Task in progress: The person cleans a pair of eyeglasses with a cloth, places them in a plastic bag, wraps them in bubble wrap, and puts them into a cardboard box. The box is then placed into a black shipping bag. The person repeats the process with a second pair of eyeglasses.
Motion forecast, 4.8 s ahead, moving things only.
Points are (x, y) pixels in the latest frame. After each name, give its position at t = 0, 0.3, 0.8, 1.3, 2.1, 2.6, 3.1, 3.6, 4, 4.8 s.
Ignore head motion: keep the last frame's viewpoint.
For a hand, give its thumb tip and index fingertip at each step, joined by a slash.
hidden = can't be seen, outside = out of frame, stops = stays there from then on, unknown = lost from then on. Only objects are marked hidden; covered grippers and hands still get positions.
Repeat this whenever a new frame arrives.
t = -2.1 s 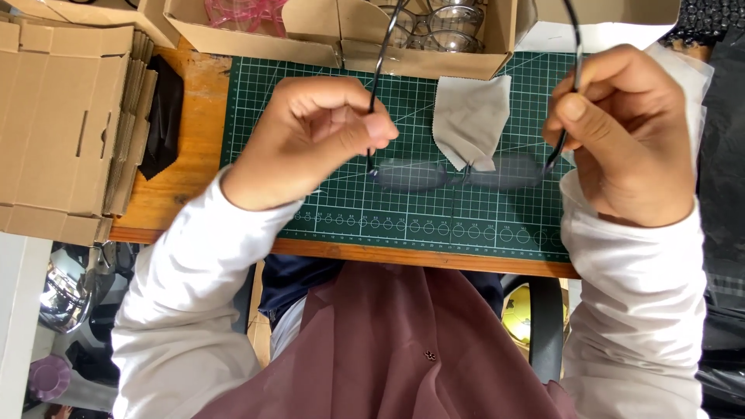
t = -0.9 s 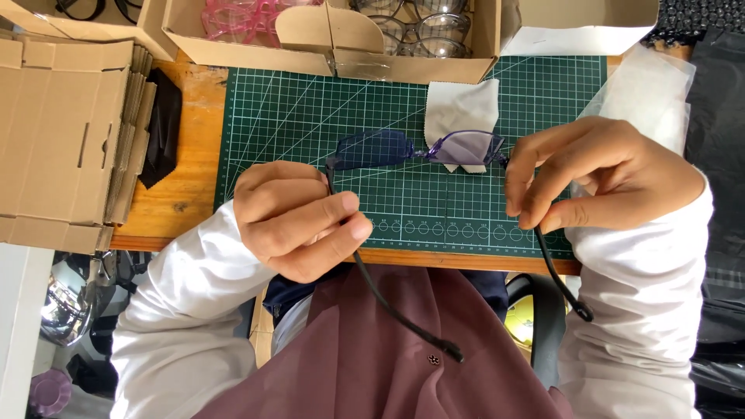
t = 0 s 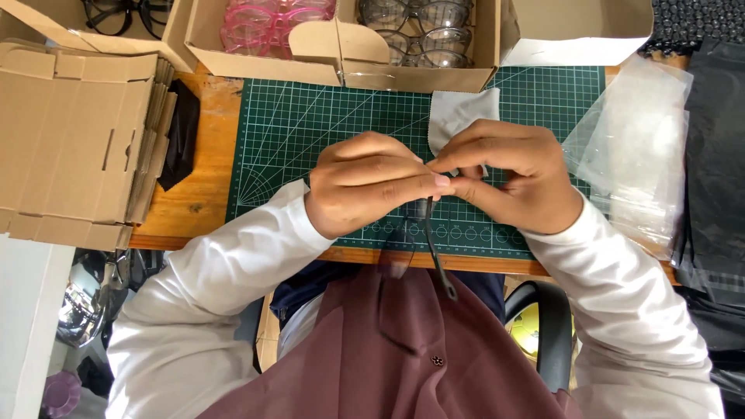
purple-framed eyeglasses with black arms: (407, 227) (410, 246) (441, 168) (432, 148) (465, 185) (473, 151) (500, 179) (469, 185) (472, 197) (371, 122)
left hand: (438, 185)/(445, 180) (440, 205)/(433, 186) (376, 250)/(392, 184) (347, 146)/(323, 144) (387, 138)/(401, 96) (387, 128)/(395, 104) (362, 123)/(390, 95) (379, 140)/(386, 61) (378, 197)/(373, 98) (321, 187)/(296, 162)
right hand: (443, 186)/(436, 167) (444, 195)/(430, 181) (532, 138)/(539, 115) (534, 139)/(542, 123) (584, 135)/(566, 102) (581, 135)/(564, 101) (588, 126)/(580, 99) (553, 107)/(554, 83) (560, 104)/(551, 85) (459, 137)/(470, 106)

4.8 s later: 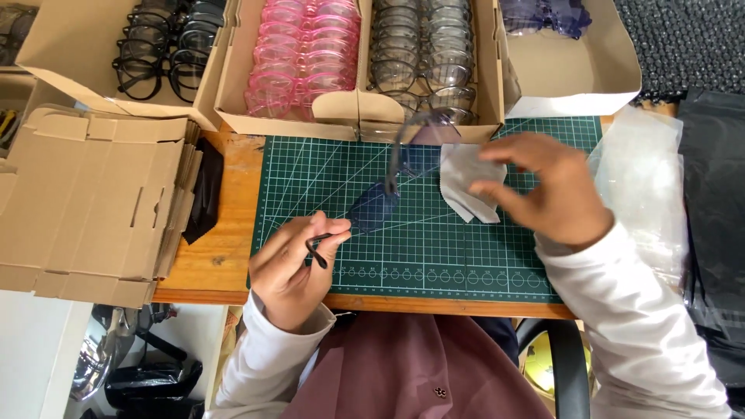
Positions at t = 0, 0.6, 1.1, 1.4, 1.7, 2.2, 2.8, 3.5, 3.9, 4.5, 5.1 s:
purple-framed eyeglasses with black arms: (390, 177) (386, 165) (408, 176) (419, 186) (414, 182) (437, 200) (453, 206) (453, 200) (452, 200) (453, 204) (454, 198)
light grey cleaning cloth: (470, 179) (504, 165) (498, 168) (495, 173) (500, 182) (469, 169) (476, 186) (474, 185) (470, 189) (487, 175) (477, 178)
left hand: (342, 237)/(322, 218) (331, 228)/(329, 223) (369, 235)/(352, 230) (378, 245)/(365, 242) (379, 247)/(359, 245) (400, 263)/(397, 259) (415, 271)/(422, 268) (413, 274)/(422, 274) (410, 277)/(423, 275) (413, 276)/(426, 276) (417, 277)/(429, 275)
right hand: (471, 186)/(479, 158) (522, 146)/(516, 167) (547, 137)/(537, 156) (541, 135)/(535, 176) (550, 126)/(536, 144) (506, 186)/(488, 183) (467, 187)/(531, 98) (463, 185)/(525, 93) (464, 188)/(508, 97) (489, 166)/(527, 100) (476, 170)/(520, 96)

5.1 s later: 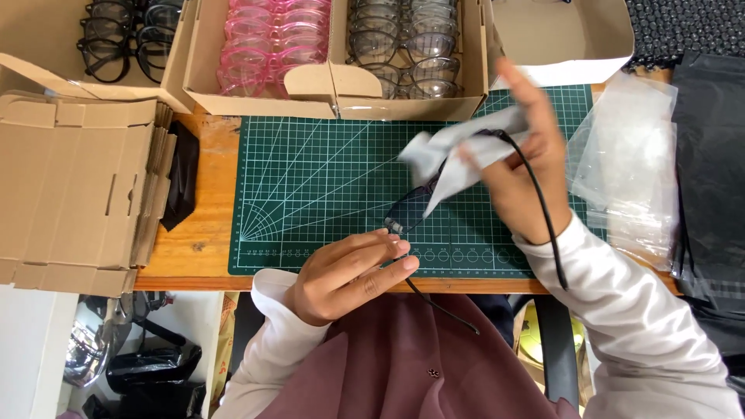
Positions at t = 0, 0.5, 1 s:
right hand: (460, 148)/(504, 66) (469, 140)/(503, 64) (443, 164)/(463, 87)

